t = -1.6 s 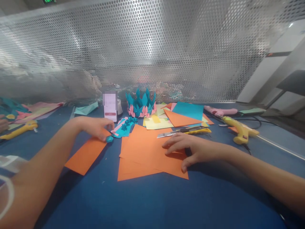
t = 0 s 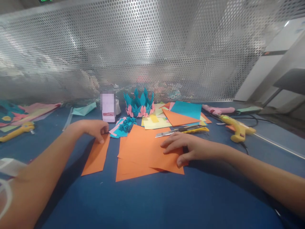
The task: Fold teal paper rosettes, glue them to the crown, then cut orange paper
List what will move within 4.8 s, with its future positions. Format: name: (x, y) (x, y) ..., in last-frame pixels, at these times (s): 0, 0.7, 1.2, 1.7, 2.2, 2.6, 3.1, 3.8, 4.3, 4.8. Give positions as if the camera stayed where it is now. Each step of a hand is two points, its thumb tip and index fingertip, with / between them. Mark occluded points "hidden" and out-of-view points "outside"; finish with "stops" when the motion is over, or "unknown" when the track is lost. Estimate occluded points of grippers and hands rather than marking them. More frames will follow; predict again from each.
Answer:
narrow orange paper strip: (97, 155) (96, 147) stops
orange paper sheet: (150, 149) (153, 144) (154, 149) (154, 149) (154, 140) (153, 144) (157, 135) (155, 168) (157, 174) (170, 148)
yellow utility knife: (196, 130) (196, 130) (187, 131) (192, 128) (201, 129) stops
black-handled scissors: (178, 130) (178, 130) (176, 133) (181, 124) (183, 124) stops
left hand: (101, 142)/(106, 134) (145, 143)/(149, 128) (138, 153)/(144, 154) (147, 157)/(142, 157) (148, 145)/(135, 147) (153, 155)/(142, 154) (159, 146)/(156, 134) (162, 143)/(159, 143) (166, 151)/(164, 148) (153, 135)/(154, 132)
right hand: (178, 165)/(165, 154) (171, 140)/(166, 142) (183, 134)/(178, 131) (187, 127)/(179, 124) (176, 145)/(171, 148) (172, 139)/(174, 145) (174, 132)/(171, 135) (176, 134)/(174, 140) (175, 142)/(175, 143) (181, 121)/(170, 114)

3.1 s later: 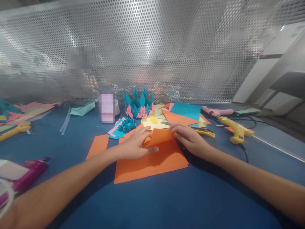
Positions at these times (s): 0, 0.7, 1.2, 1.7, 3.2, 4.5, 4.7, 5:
orange paper sheet: (157, 137) (155, 172) (157, 177) (170, 150) (179, 168) (175, 156) (173, 157) (176, 161)
left hand: (159, 149)/(156, 136) (162, 145)/(160, 146) (166, 154)/(164, 151) (153, 137)/(154, 133) (160, 139)/(158, 141) (151, 142)/(150, 136) (150, 145)/(152, 134) (153, 148)/(153, 130)
right hand: (174, 134)/(171, 137) (176, 137)/(174, 142) (176, 145)/(175, 145) (181, 123)/(170, 116) (164, 149)/(159, 132) (161, 142)/(157, 124) (156, 137)/(153, 132) (156, 137)/(157, 139)

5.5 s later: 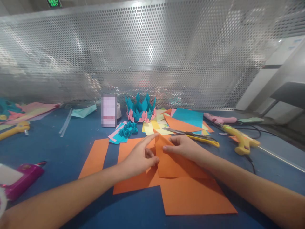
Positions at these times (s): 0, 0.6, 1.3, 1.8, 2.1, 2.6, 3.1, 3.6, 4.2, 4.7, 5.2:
orange paper sheet: (184, 176) (184, 180) (183, 191) (181, 193) (180, 195) (177, 197) (174, 195) (172, 198) (171, 202) (167, 189) (166, 190)
left hand: (159, 159)/(156, 135) (160, 155)/(156, 135) (161, 150)/(155, 134) (156, 141)/(152, 143) (155, 141)/(152, 143) (155, 137)/(150, 141) (155, 140)/(152, 141) (156, 140)/(148, 147) (159, 142)/(151, 149) (161, 157)/(153, 146) (160, 162)/(160, 157)
right hand: (163, 149)/(166, 150) (161, 152)/(166, 152) (159, 147)/(163, 152) (156, 150)/(163, 158) (155, 151)/(160, 159) (154, 157)/(163, 161) (155, 157)/(165, 159) (153, 159)/(165, 161) (151, 163)/(154, 166) (159, 147)/(156, 149) (161, 143)/(160, 148)

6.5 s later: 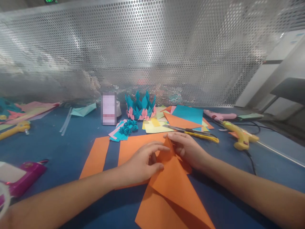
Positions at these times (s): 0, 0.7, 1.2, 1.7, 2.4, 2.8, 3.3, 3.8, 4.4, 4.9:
orange paper sheet: (172, 189) (171, 191) (174, 181) (168, 177) (167, 176) (163, 172) (164, 172) (164, 172) (166, 171) (167, 169)
left hand: (161, 167)/(170, 153) (162, 170)/(174, 152) (156, 152)/(158, 132) (152, 148)/(152, 135) (150, 146)/(156, 141) (150, 144)/(151, 144) (150, 144)/(153, 148) (148, 146)/(156, 139) (146, 146)/(155, 139) (147, 146)/(159, 138)
right hand: (168, 135)/(165, 137) (170, 138)/(169, 140) (164, 136)/(164, 132) (160, 159)/(149, 152) (159, 158)/(150, 150) (160, 156)/(150, 149) (159, 157)/(150, 149) (159, 153)/(157, 154) (160, 148)/(160, 148) (172, 155)/(177, 156)

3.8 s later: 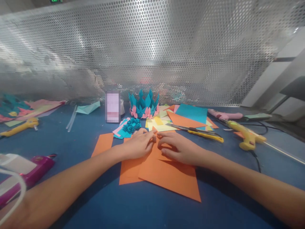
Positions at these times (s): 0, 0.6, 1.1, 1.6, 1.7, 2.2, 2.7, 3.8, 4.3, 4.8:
orange paper sheet: (168, 168) (170, 168) (171, 165) (172, 164) (171, 163) (160, 157) (157, 156) (155, 150) (174, 118) (165, 149)
left hand: (153, 143)/(160, 136) (150, 142)/(159, 136) (151, 143)/(163, 135) (157, 139)/(163, 138) (159, 140)/(158, 139) (151, 131)/(149, 133) (142, 131)/(144, 134) (148, 131)/(145, 135) (150, 114)/(154, 117) (152, 132)/(156, 137)
right hand: (163, 149)/(161, 151) (165, 144)/(164, 145) (177, 152)/(181, 153) (172, 148)/(174, 151) (171, 150)/(174, 151) (174, 152)/(176, 155) (178, 152)/(181, 157) (178, 152)/(182, 157) (178, 128)/(182, 111) (179, 148)/(170, 151)

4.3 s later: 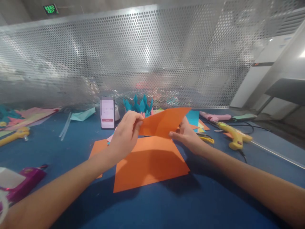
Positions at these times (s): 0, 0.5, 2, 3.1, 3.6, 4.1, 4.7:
orange paper sheet: (162, 123) (156, 153) (152, 147) stops
left hand: (139, 121)/(142, 123) (143, 137)/(147, 142) (147, 151)/(143, 150) (145, 155)/(147, 154) (144, 154)/(146, 156) stops
right hand: (167, 132)/(171, 116) (168, 152)/(160, 155) (159, 146)/(169, 148) (158, 148)/(168, 148) (159, 145)/(160, 138) (157, 158)/(147, 159) (156, 161)/(146, 160)

